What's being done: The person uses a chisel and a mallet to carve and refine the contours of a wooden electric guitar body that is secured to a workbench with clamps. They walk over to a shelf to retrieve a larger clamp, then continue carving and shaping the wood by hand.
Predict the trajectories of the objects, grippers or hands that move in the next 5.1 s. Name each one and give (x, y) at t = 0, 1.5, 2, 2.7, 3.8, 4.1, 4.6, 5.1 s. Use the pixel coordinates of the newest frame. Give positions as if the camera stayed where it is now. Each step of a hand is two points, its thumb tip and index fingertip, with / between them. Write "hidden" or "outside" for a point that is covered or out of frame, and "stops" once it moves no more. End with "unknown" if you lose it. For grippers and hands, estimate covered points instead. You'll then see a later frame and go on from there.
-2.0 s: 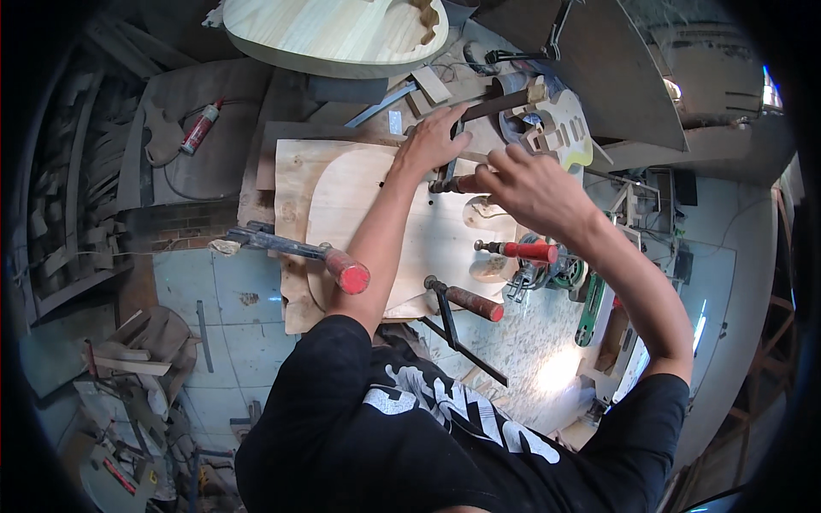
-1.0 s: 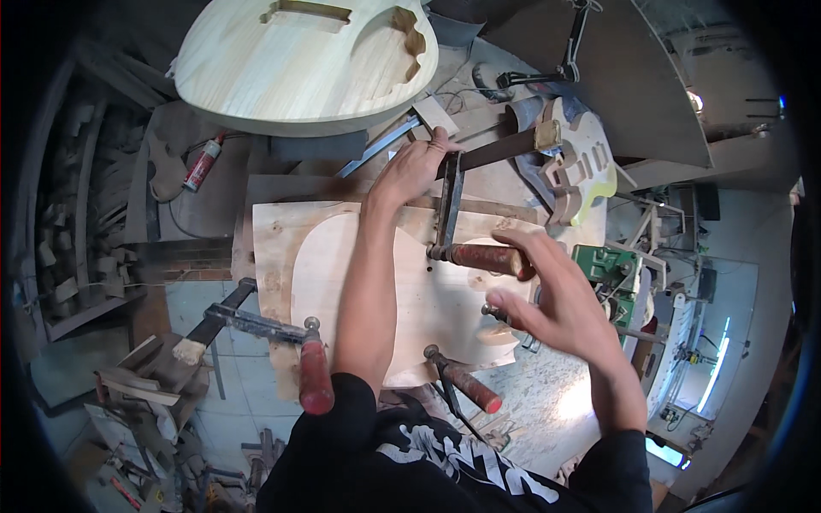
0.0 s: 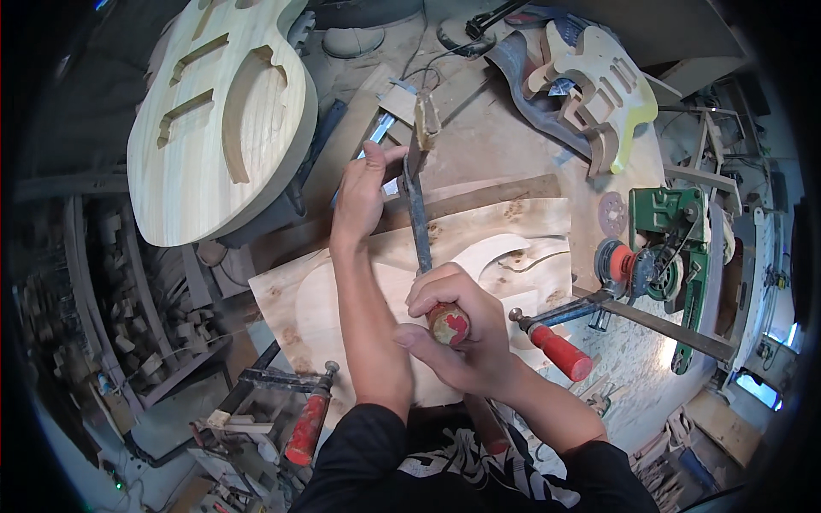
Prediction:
left hand: (367, 137)/(413, 152) (388, 123)/(415, 143) (394, 123)/(420, 142) stops
right hand: (400, 338)/(414, 298) (403, 305)/(423, 280) (423, 283)/(440, 287) (430, 330)/(440, 303) (415, 281)/(435, 299) (420, 304)/(444, 304) (434, 348)/(450, 321) (431, 344)/(447, 310)

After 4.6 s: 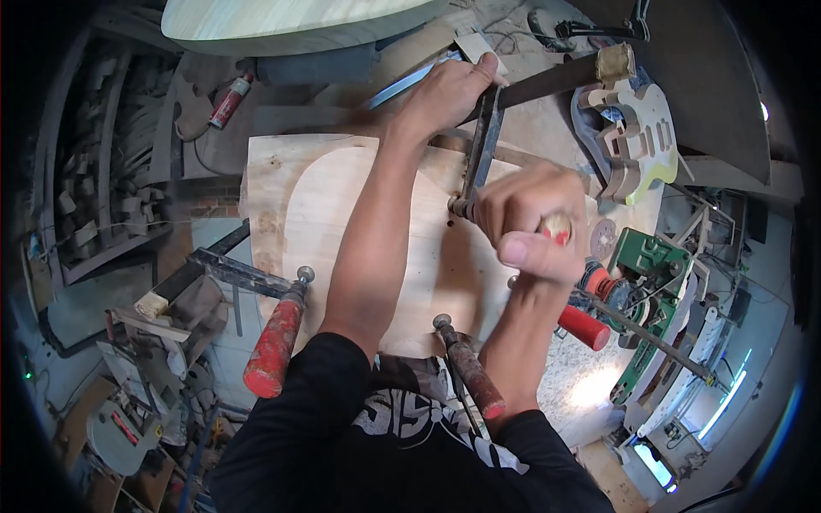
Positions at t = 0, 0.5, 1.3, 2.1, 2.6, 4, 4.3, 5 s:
F-clamp with worn red wooden handle: (484, 145) (486, 140) (480, 149) (481, 119) (478, 123) (484, 134) (481, 147) (483, 145)
left hand: (496, 55)/(497, 85) (496, 57)/(493, 84) (485, 54)/(497, 87) (481, 48)/(495, 87) (481, 49)/(496, 89) (485, 54)/(497, 87) (485, 56)/(498, 89) (490, 59)/(499, 89)
right hand: (519, 264)/(515, 249) (509, 260)/(518, 236) (534, 188)/(512, 229) (495, 180)/(501, 200) (504, 172)/(500, 208) (494, 235)/(505, 231) (520, 181)/(511, 215) (519, 192)/(513, 214)

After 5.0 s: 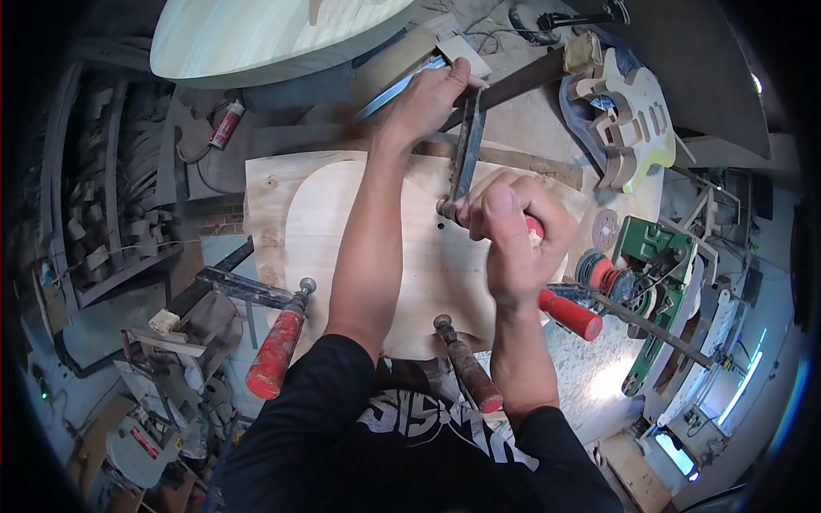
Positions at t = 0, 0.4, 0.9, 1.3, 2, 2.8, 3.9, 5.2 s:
F-clamp with worn red wooden handle: (470, 145) (472, 144) (477, 145) (473, 141) (486, 150) (485, 152) (474, 151) (488, 101)
left hand: (466, 59)/(481, 87) (473, 57)/(481, 88) (478, 57)/(486, 88) (478, 57)/(485, 89) (473, 81)/(471, 92) (436, 214)/(440, 198) (423, 188)/(430, 181) (522, 172)/(489, 154)
right hand: (491, 191)/(491, 213) (480, 191)/(487, 239) (482, 215)/(497, 243) (475, 233)/(502, 242) (519, 175)/(519, 210) (543, 199)/(536, 216) (523, 342)/(531, 280) (583, 368)/(574, 343)

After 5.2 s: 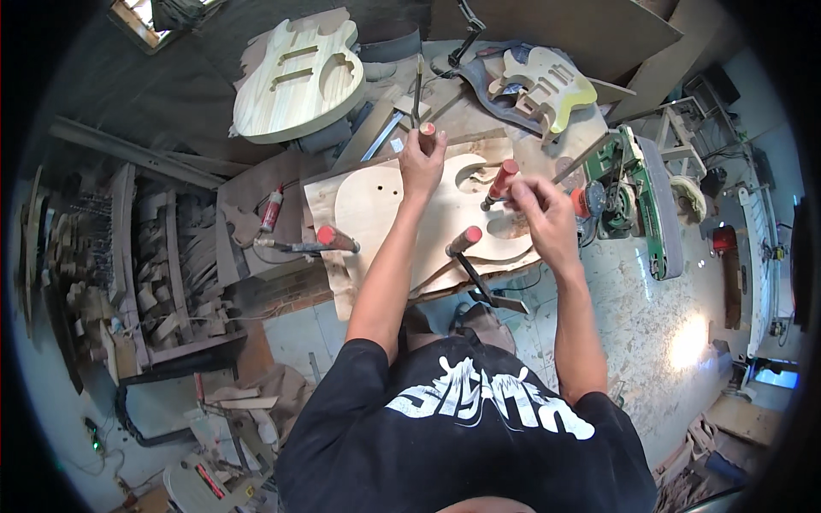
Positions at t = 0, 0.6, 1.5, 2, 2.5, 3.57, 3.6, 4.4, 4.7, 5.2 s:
left hand: (445, 136)/(430, 140) (445, 149)/(432, 154) (439, 132)/(428, 148) (434, 132)/(428, 152) (445, 144)/(431, 152) (441, 167)/(427, 162) (440, 155)/(429, 159) (438, 135)/(428, 150) (436, 155)/(419, 152) (442, 148)/(429, 151)
right hand: (513, 187)/(506, 185) (410, 71)/(420, 71) (407, 74)/(415, 74) (403, 74)/(411, 73) (406, 73)/(414, 72) (403, 70)/(414, 69) (405, 71)/(416, 70) (405, 73)/(413, 71) (405, 74)/(415, 71) (410, 72)/(421, 69)

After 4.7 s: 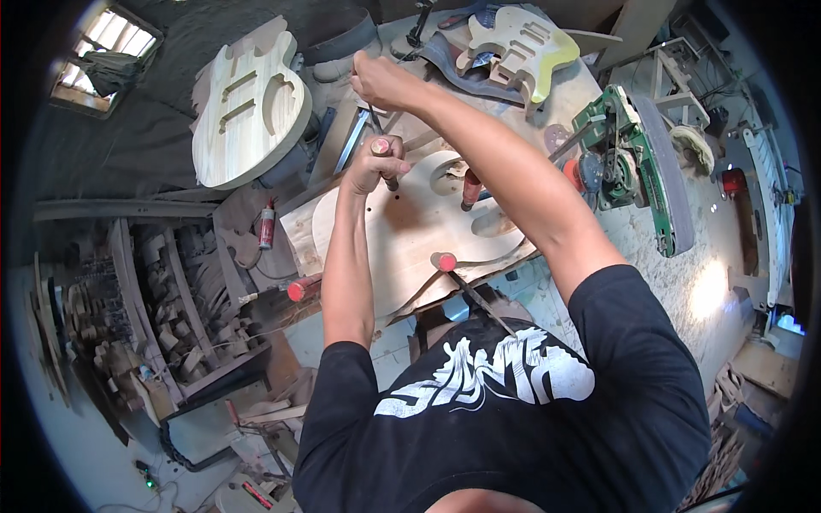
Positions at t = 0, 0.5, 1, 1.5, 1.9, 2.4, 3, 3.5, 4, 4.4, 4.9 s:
left hand: (406, 163)/(387, 162) (412, 152)/(398, 158) (419, 135)/(414, 145) (437, 141)/(421, 134) (414, 221)/(404, 208) (427, 232)/(420, 218) (431, 235)/(415, 213) (410, 224)/(408, 218) (427, 295)/(421, 277) (470, 315)/(454, 307) (429, 290)/(431, 283)
right hand: (355, 79)/(367, 71) (360, 76)/(372, 68) (368, 72)/(383, 65) (385, 62)/(393, 59) (388, 73)/(404, 57) (366, 227)/(346, 206) (387, 241)/(356, 216) (371, 255)/(374, 235) (400, 330)/(395, 299) (458, 347)/(460, 326) (550, 212)/(546, 208)

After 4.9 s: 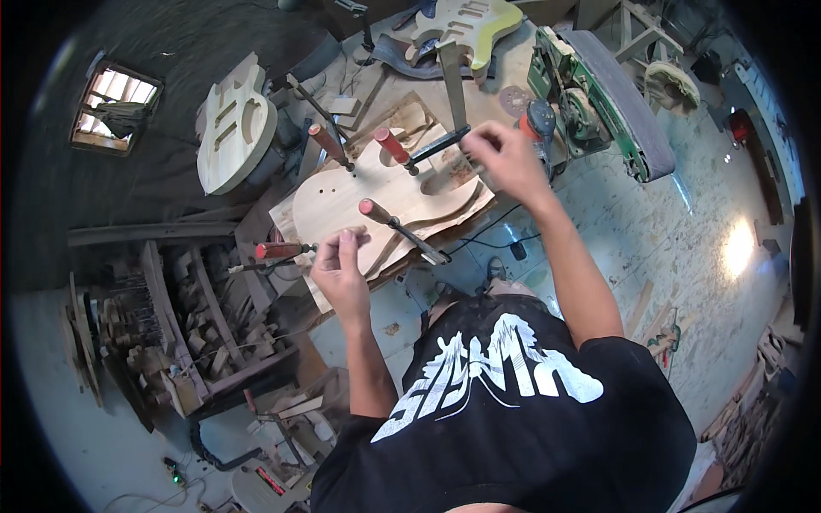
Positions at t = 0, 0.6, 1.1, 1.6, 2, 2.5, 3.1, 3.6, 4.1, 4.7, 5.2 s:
left hand: (354, 233)/(361, 229) (405, 138)/(397, 131) (391, 147)/(385, 135) (394, 145)/(365, 148) (389, 145)/(378, 144) (386, 149)/(382, 138) (389, 149)/(380, 141) (389, 139)/(366, 151) (376, 140)/(369, 146) (378, 139)/(360, 151) (384, 154)/(378, 142)
right hand: (464, 148)/(467, 148) (461, 126)/(461, 118) (460, 132)/(461, 128) (458, 137)/(459, 133) (458, 139)/(455, 134) (458, 141)/(454, 133) (458, 140)/(456, 135) (459, 138)/(459, 136) (458, 141)/(454, 131) stops

